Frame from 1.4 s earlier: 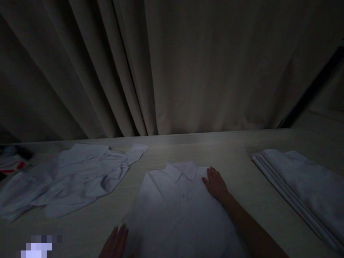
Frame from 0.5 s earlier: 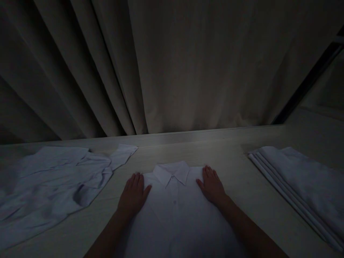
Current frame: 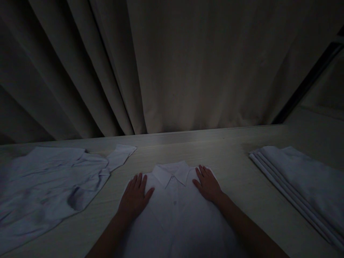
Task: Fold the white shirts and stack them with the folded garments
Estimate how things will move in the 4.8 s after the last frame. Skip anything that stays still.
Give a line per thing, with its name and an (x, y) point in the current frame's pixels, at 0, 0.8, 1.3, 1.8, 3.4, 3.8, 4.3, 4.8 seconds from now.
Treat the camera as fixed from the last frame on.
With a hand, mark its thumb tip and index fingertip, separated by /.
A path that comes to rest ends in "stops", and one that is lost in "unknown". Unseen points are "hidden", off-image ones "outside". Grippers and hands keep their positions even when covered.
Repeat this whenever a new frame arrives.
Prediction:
white collared button-up shirt: (176, 229) (176, 229) (178, 234) (178, 233) (177, 235) (177, 236) outside outside
left hand: (153, 190)/(146, 177) (131, 186)/(128, 176) (133, 178)/(131, 183) unknown
right hand: (193, 181)/(196, 169) (214, 168)/(211, 164) (209, 168)/(209, 169) (212, 166)/(213, 170) (211, 168)/(212, 171) (209, 168)/(209, 168) outside outside

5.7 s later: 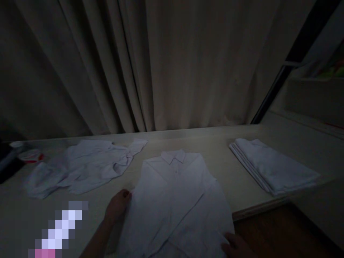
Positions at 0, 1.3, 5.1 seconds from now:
white collared button-up shirt: (176, 215) (183, 223) (180, 193)
left hand: (132, 192)/(132, 195) (133, 239)/(131, 239) (151, 216)/(154, 200)

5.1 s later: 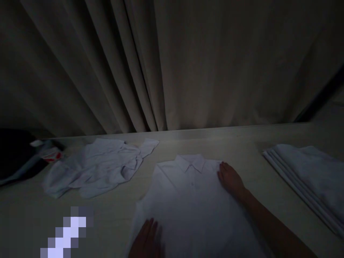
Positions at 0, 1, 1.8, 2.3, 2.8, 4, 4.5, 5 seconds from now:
white collared button-up shirt: (196, 222) (196, 222) (196, 222) (192, 249) (184, 249) (182, 207) stops
left hand: (156, 244)/(159, 223) (153, 231)/(154, 210) (128, 210)/(129, 202) (137, 200)/(140, 202) (134, 201)/(137, 204) (129, 202)/(131, 210) (136, 207)/(137, 201) (166, 203)/(167, 189)
right hand: (220, 172)/(221, 165) (218, 171)/(221, 163) (227, 188)/(229, 174) unknown

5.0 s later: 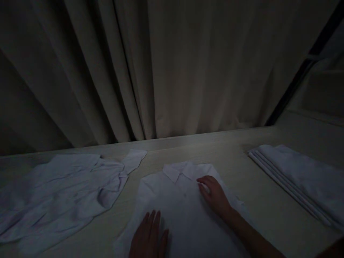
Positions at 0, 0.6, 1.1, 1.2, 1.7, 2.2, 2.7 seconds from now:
white collared button-up shirt: (188, 229) (196, 210) (192, 212) (192, 213) (194, 212) (194, 228) (194, 228)
left hand: (167, 230)/(165, 211) (219, 175)/(216, 168) (225, 178)/(216, 167) (225, 179)/(216, 167) (226, 179)/(216, 165) (224, 174)/(215, 164) (122, 237)/(120, 233)
right hand: (199, 185)/(196, 182) (238, 196)/(236, 199) (241, 198)/(243, 207) (241, 197)/(243, 205) (245, 210)/(239, 202) (247, 220)/(243, 206) (236, 206)/(231, 196)

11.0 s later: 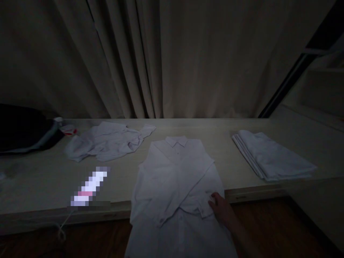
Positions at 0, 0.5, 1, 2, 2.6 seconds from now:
right hand: (212, 201)/(212, 198) (209, 220)/(203, 214) (213, 225)/(204, 217) (206, 223)/(205, 218) (208, 214)/(206, 216)

